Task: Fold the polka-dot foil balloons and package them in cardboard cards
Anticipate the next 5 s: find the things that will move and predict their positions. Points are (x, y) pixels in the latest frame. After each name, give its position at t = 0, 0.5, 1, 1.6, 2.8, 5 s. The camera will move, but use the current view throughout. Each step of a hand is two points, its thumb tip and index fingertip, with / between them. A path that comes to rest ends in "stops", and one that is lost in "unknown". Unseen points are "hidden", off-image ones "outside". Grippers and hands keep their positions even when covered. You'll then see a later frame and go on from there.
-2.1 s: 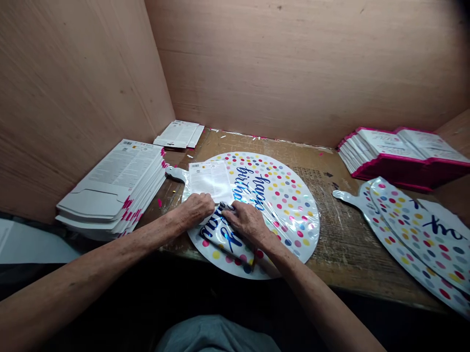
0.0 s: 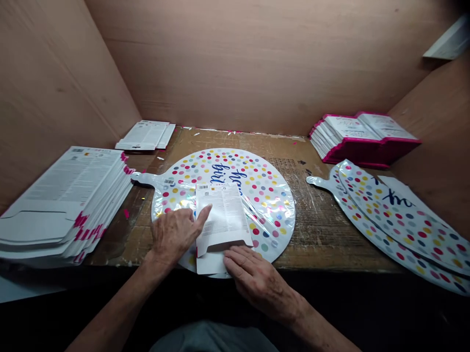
white cardboard card sleeve: (222, 220) (236, 224) (239, 226) (241, 224) (252, 224) hidden
left hand: (213, 208)/(198, 228) (246, 221)/(241, 214) (248, 222)/(243, 214) (247, 226)/(241, 217) (247, 244)/(227, 226) unknown
right hand: (240, 274)/(223, 265) (246, 246)/(245, 244) (241, 256)/(249, 254) (241, 257)/(248, 252) (273, 266)/(267, 256) (182, 194)/(183, 199)

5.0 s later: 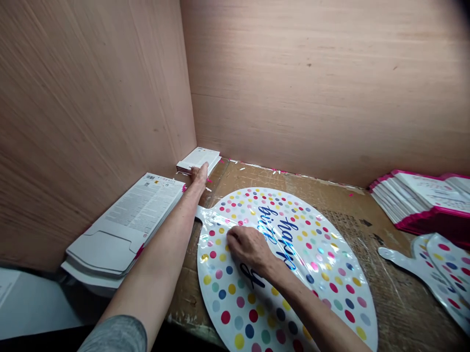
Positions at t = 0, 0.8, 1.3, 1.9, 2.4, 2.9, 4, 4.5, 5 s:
polka-dot foil birthday balloon: (279, 254) (283, 267) (291, 274) (288, 274) (290, 279) (288, 277) (346, 301) (296, 272) (304, 224)
right hand: (230, 234)/(230, 240) (218, 220)/(217, 226) (258, 224)/(259, 236) (253, 215)/(251, 219) (280, 214)/(283, 220) (301, 230)/(304, 237) outside (356, 340)/(323, 311) (356, 217)/(338, 223)

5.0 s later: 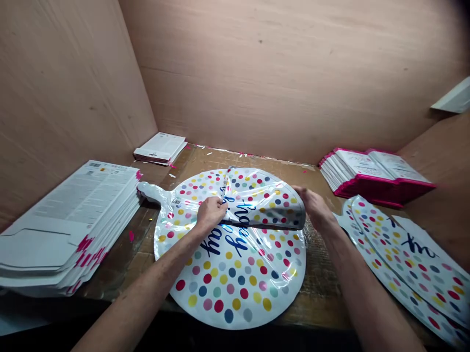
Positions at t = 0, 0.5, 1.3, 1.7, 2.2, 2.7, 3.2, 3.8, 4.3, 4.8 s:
polka-dot foil birthday balloon: (261, 200) (260, 196) (263, 202) (253, 219) (233, 252) (231, 249) (234, 222) (236, 214) (231, 242) (231, 222)
left hand: (226, 205)/(224, 210) (238, 198)/(233, 186) (246, 211)/(238, 194) (247, 207)/(235, 193) (220, 242)/(213, 248) (191, 262)/(214, 246) (205, 225)/(203, 229) (199, 220)/(198, 223) (201, 251)/(216, 247) (213, 223)/(206, 216)
right hand: (296, 188)/(287, 196) (290, 208)/(290, 209) (273, 220)/(264, 207) unknown

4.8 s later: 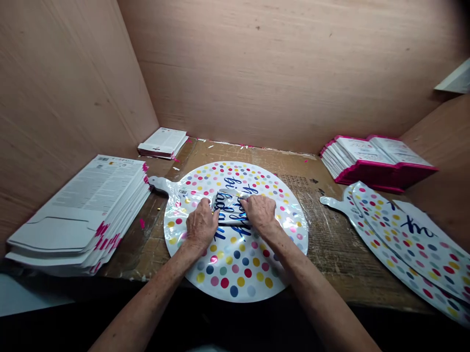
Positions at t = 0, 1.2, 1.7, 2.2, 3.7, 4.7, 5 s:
polka-dot foil birthday balloon: (234, 209) (238, 252) (253, 260) (268, 269) (245, 241) hidden hidden
white cardboard card sleeve: (82, 199) (90, 207) (147, 216) (202, 225) (228, 188) (237, 218) (250, 234)
left hand: (216, 211)/(210, 204) (111, 230)/(114, 224) unknown

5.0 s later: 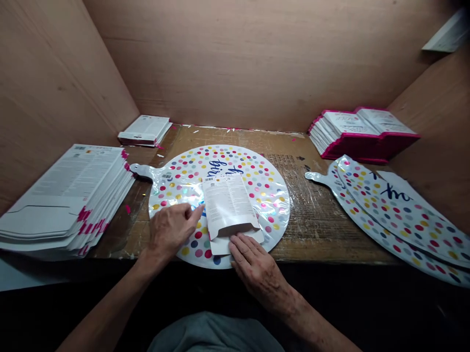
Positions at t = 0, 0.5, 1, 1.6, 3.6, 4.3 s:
white cardboard card sleeve: (230, 208) (244, 226) (252, 228) (247, 218) (145, 128) (145, 128)
polka-dot foil birthday balloon: (219, 191) (219, 191) (219, 191) (219, 191) (219, 191) (228, 201)
left hand: (211, 207)/(203, 221) (243, 226)/(246, 214) (250, 229)/(253, 214) (242, 261)/(240, 254) (148, 172)/(150, 176) (162, 214)/(159, 226)
right hand: (238, 262)/(230, 250) (251, 246)/(250, 246) (271, 277)/(283, 275) (258, 258)/(255, 252) (173, 199)/(177, 208) (159, 183)/(163, 185)

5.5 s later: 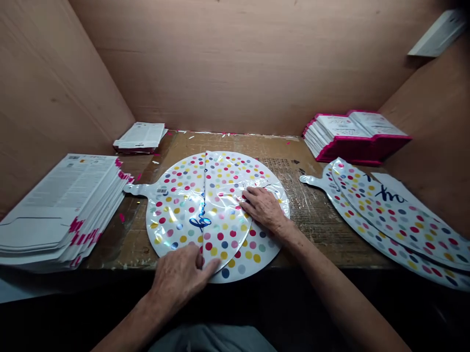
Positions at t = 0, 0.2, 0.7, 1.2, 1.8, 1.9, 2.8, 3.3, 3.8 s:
polka-dot foil birthday balloon: (242, 213) (240, 206) (236, 196) (236, 173) (237, 175) (237, 175) (283, 125) (218, 218) (215, 198)
left hand: (215, 257)/(199, 267) (228, 242)/(215, 265) (204, 200)/(216, 199) (205, 186)/(200, 183) (221, 191)/(215, 176) (222, 189)/(214, 174) (232, 173)/(227, 170) (197, 220)/(193, 228) (189, 211)/(192, 206)
right hand: (241, 202)/(242, 199) (245, 219)/(246, 194) (258, 200)/(245, 201) unknown

